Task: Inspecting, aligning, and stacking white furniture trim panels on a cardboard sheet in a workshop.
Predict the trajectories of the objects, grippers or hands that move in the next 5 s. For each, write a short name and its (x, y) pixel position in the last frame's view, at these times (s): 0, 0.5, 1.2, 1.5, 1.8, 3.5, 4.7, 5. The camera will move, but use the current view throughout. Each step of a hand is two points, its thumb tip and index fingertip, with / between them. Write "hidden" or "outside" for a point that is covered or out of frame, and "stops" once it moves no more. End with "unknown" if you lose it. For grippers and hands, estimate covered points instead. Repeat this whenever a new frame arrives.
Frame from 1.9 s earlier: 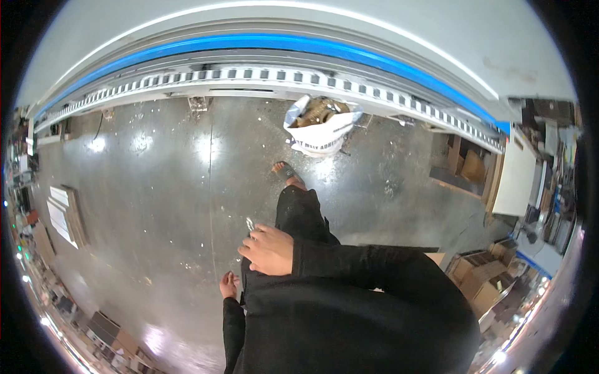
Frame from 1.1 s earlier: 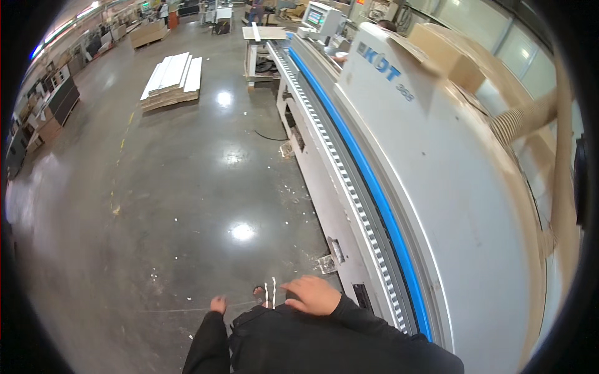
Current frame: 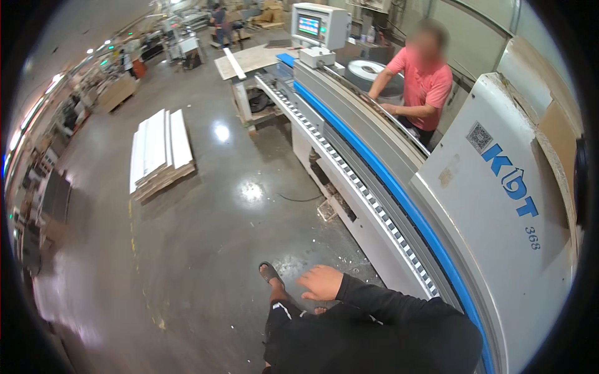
left hand: (258, 338)/(258, 340) (213, 240)/(212, 244) (258, 161)/(259, 168) (280, 120)/(278, 128) (299, 121)/(286, 123) (301, 109)/(297, 115) (367, 122)/(361, 125) (370, 122)/(363, 126)
right hand: (304, 297)/(301, 282) (285, 226)/(290, 221) (378, 220)/(379, 248) (377, 231)/(378, 253) (374, 248)/(375, 260) (369, 265)/(371, 275) (379, 229)/(370, 247) (381, 228)/(371, 245)

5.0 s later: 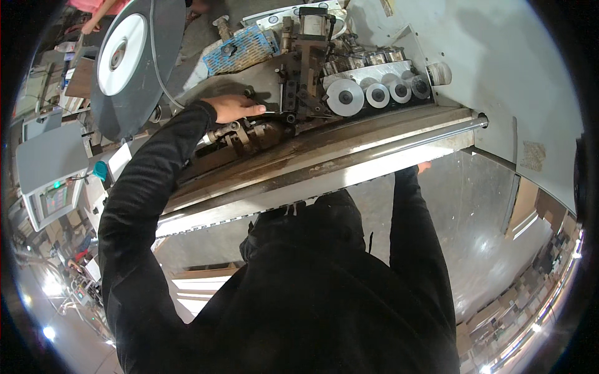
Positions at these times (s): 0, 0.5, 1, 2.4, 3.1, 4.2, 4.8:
left hand: (264, 109)/(249, 108) (258, 108)/(243, 106) (256, 108)/(239, 108) (371, 229)/(368, 213) (446, 171)/(445, 165) (506, 146)/(504, 139) (519, 137)/(516, 133)
right hand: (417, 143)/(425, 159) (418, 141)/(425, 158) (421, 142)/(426, 157) (394, 142)/(407, 148) (455, 210)/(455, 204) (472, 214)/(469, 214) (518, 198)/(516, 198)

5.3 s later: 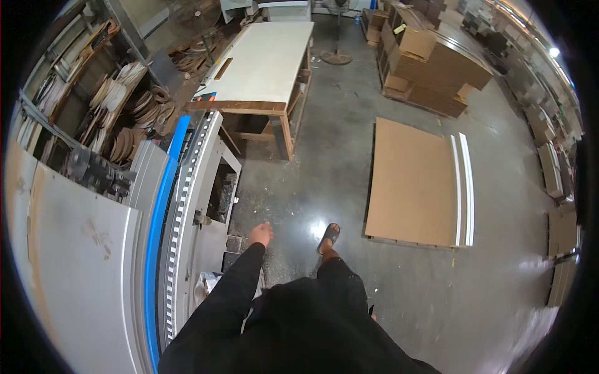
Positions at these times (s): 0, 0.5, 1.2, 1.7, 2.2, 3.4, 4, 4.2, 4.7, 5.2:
left hand: (267, 222)/(270, 230) (275, 129)/(279, 136) (261, 130)/(260, 140) (269, 93)/(269, 102) (298, 94)/(287, 100) (283, 97)/(277, 104) (280, 99)/(274, 106) (278, 107)/(272, 114) (287, 100)/(274, 108) (282, 98)/(275, 105)
right hand: (359, 310)/(360, 313) (393, 161)/(391, 162) (395, 171)/(392, 173) (378, 88)/(379, 90) (339, 61)/(337, 61) (306, 58)/(301, 47) stops

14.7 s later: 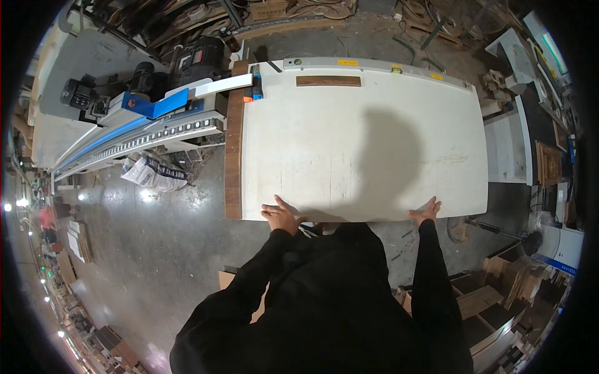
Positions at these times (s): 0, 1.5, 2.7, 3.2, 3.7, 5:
long white trim panel: (208, 89) (263, 75) (339, 122) (425, 186) (475, 204) (515, 195)
left hand: (305, 219)/(274, 197) (241, 92)/(230, 72) (326, 131)/(320, 114) (380, 183)/(376, 165) (283, 176)/(276, 170) (229, 190)/(246, 188)
right hand: (408, 214)/(437, 196) (372, 297)/(377, 300) (406, 233)/(408, 228) (466, 161)/(456, 162) (537, 154)/(523, 157) (531, 135)/(521, 130)

